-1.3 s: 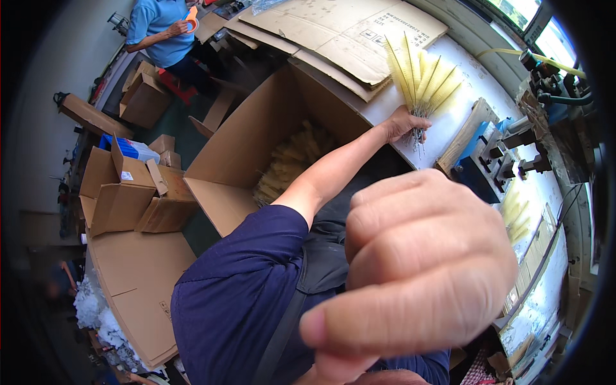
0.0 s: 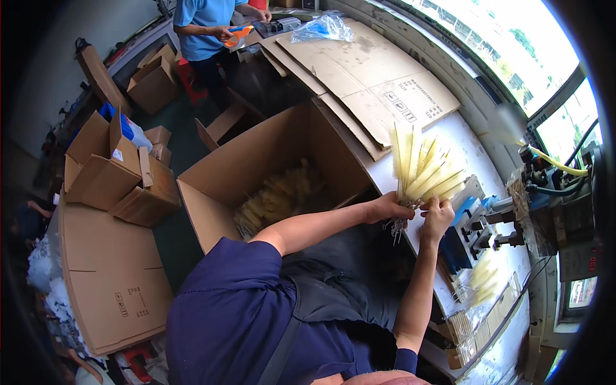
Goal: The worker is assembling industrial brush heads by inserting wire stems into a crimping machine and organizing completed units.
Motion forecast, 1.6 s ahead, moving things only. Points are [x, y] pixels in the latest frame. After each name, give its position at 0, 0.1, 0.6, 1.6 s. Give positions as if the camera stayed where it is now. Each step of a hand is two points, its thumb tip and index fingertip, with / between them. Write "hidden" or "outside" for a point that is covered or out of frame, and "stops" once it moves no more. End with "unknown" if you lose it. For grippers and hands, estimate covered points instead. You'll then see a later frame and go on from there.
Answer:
bunch of yellow brushes with wire stems: [420, 178] [415, 177] [434, 179] [439, 196]
left hand: [415, 216]/[417, 213] [413, 217]/[418, 210] [418, 207]/[424, 207] [414, 192]/[427, 192]
right hand: [435, 194]/[430, 201] [435, 192]/[430, 199] [458, 213]/[454, 209] [425, 209]/[431, 210]

